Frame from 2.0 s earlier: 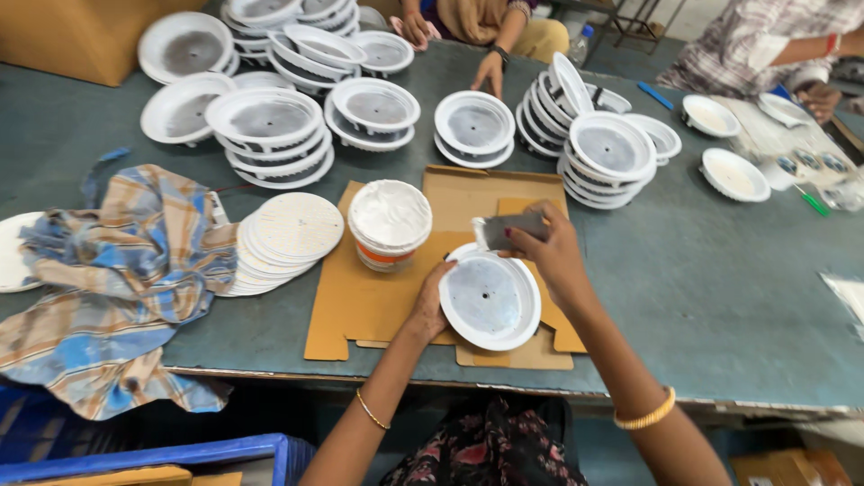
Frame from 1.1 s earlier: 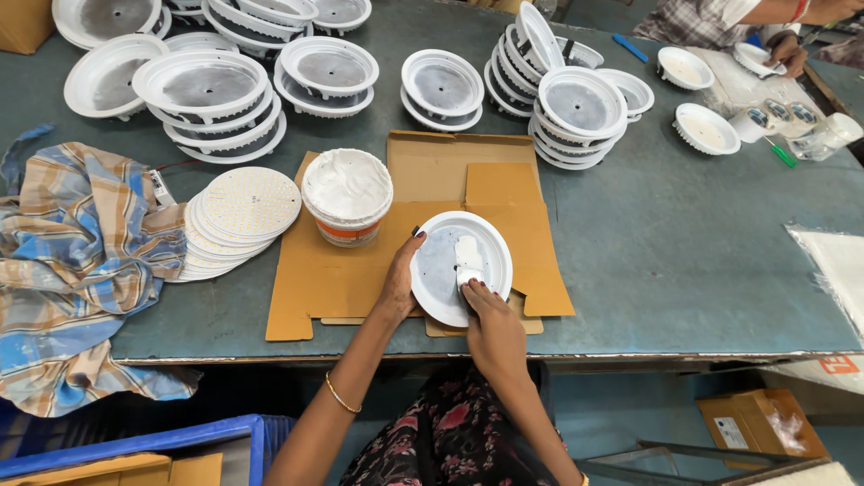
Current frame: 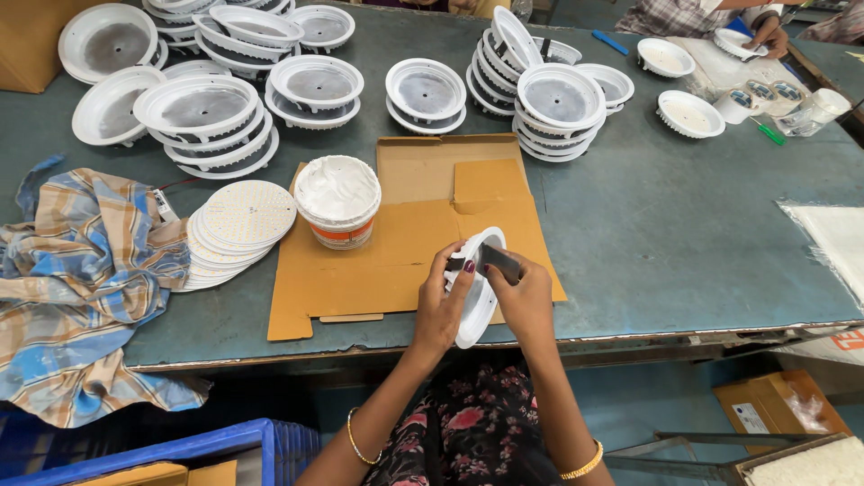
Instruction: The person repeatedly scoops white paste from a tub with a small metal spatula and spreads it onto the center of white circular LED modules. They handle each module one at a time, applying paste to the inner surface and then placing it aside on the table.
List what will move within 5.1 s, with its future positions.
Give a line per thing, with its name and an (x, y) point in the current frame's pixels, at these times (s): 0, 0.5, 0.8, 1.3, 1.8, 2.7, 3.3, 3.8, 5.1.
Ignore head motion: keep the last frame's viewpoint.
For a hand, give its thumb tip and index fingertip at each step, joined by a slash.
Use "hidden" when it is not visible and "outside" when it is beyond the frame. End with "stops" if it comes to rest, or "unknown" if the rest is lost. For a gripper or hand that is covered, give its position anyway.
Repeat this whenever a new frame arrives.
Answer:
small metal spatula: (498, 262) (465, 299) (478, 306) (491, 328) (496, 286) (497, 311) (492, 290) (498, 279) (502, 306)
white round LED housing: (475, 286) (477, 288) (473, 283) (482, 290) (479, 296) (480, 302) (481, 312) (481, 309) (478, 294)
left hand: (470, 268)/(466, 247) (459, 250)/(464, 245) (452, 244)/(462, 241) (468, 259)/(468, 248) (464, 270)/(463, 253) (464, 284)/(460, 265) (471, 301)/(465, 276) (463, 292)/(463, 273) (455, 263)/(458, 254)
right hand: (490, 267)/(494, 250) (480, 324)/(458, 300) (503, 322)/(484, 308) (489, 331)/(486, 314) (497, 292)/(492, 275) (496, 315)/(495, 308) (487, 295)/(485, 281) (491, 285)/(495, 275) (502, 309)/(494, 288)

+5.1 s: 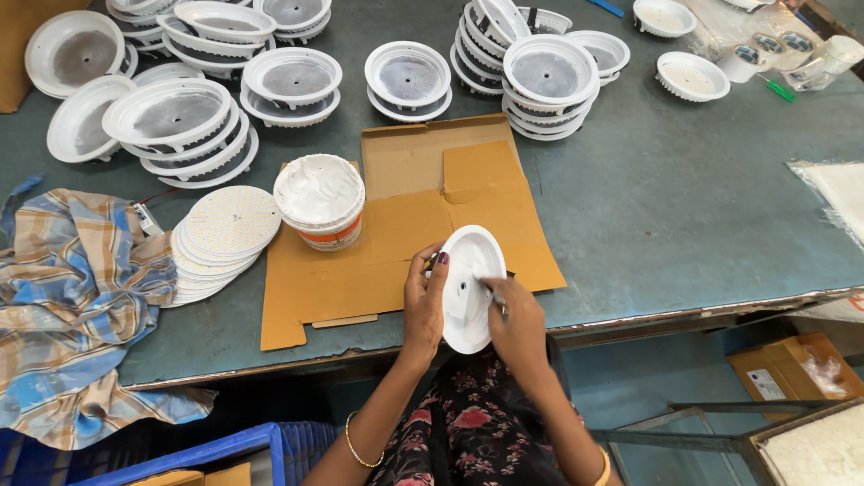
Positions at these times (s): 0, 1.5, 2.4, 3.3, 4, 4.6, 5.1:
small metal spatula: (495, 298) (486, 276) (312, 174) (310, 173) (322, 184) (335, 211) (348, 277)
white round LED housing: (470, 288) (443, 274) (431, 280) stops
flat round LED board: (232, 221) (232, 221) (232, 221) (225, 214) (149, 264) (305, 263) (341, 280)
left hand: (443, 258)/(447, 247) (392, 235)/(410, 237) (274, 214)/(184, 188) (280, 223)/(196, 178) (97, 304)/(159, 227) (250, 280)/(309, 230) (302, 300)/(358, 252)
right hand: (495, 301)/(486, 280) (485, 281)/(472, 265) (314, 180)/(306, 150) (307, 180)/(314, 153) (324, 191)/(329, 166) (351, 236)/(335, 196) (372, 323)/(342, 277)

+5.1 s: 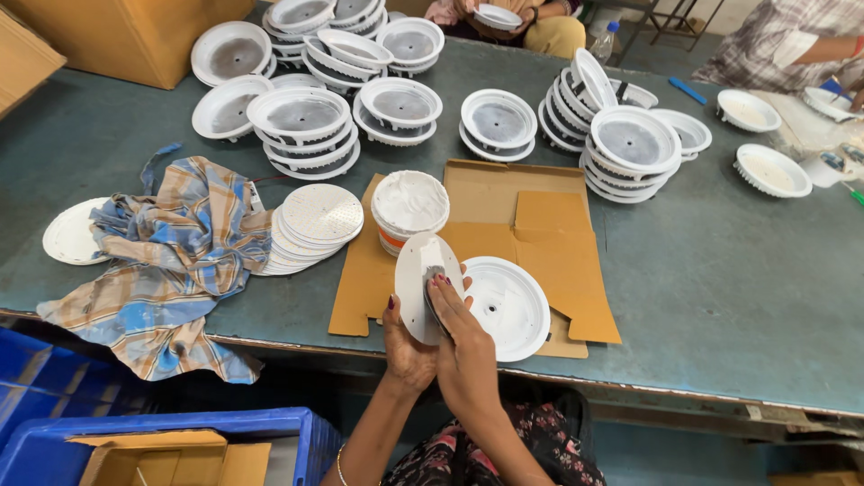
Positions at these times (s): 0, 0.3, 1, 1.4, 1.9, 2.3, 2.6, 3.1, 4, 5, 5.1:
small metal spatula: (435, 286) (461, 302) (517, 313) (500, 362) (517, 320) (521, 349) (507, 340) (523, 352) (508, 335) (480, 345) (483, 368)
flat round LED board: (428, 288) (447, 299) (481, 323) (482, 318) (480, 327) (475, 314) (480, 311) (492, 302) (472, 303) stops
left hand: (391, 297)/(440, 267) (411, 309)/(454, 283) (477, 339)/(488, 292) (458, 305)/(493, 305) (444, 297)/(496, 304) (443, 296)/(485, 294) (460, 305)/(490, 297) (505, 339)/(488, 263) (452, 318)/(476, 288) (437, 294)/(487, 295) (430, 285)/(486, 289)
right hand: (446, 334)/(431, 285) (484, 332)/(475, 306) (507, 320)/(511, 300) (492, 353)/(490, 333) (524, 322)/(510, 300) (514, 346)/(507, 327) (502, 340)/(499, 320) (508, 354)/(503, 342) (497, 336)/(492, 319) (483, 352)/(471, 319) (486, 372)/(470, 341)

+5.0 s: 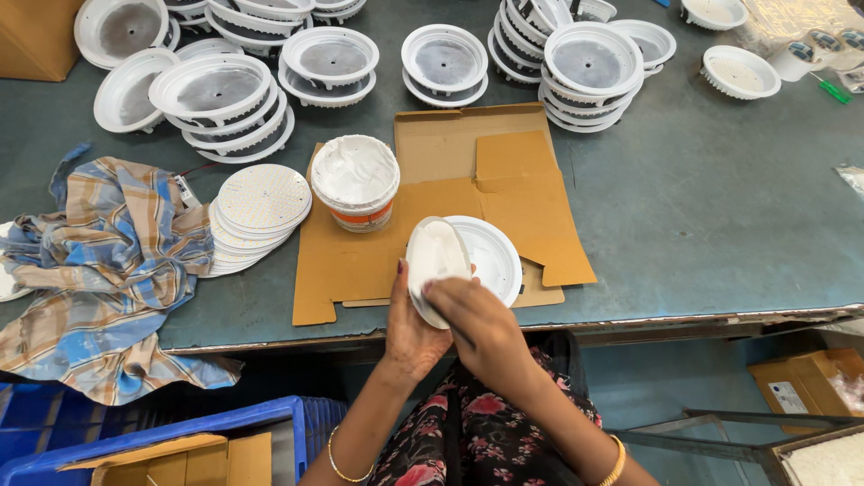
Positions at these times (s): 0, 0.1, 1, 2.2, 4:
small metal spatula: (445, 315) (452, 337) (624, 275) (738, 264) (724, 260)
white round LED housing: (467, 267) (467, 267) (467, 267) (635, 205) (728, 132)
flat round LED board: (437, 271) (434, 275) (468, 243) (631, 209) (727, 135)
white round LED housing: (593, 59) (593, 59) (593, 59) (593, 59) (539, 120)
left hand: (396, 267)/(452, 257) (386, 259)/(449, 251) (491, 271)/(473, 215) (606, 206)/(594, 200) (522, 126)/(513, 114)
right hand: (450, 320)/(431, 290) (456, 340)/(433, 313) (623, 282)/(618, 260) (735, 267)/(745, 253) (723, 263)/(729, 249)

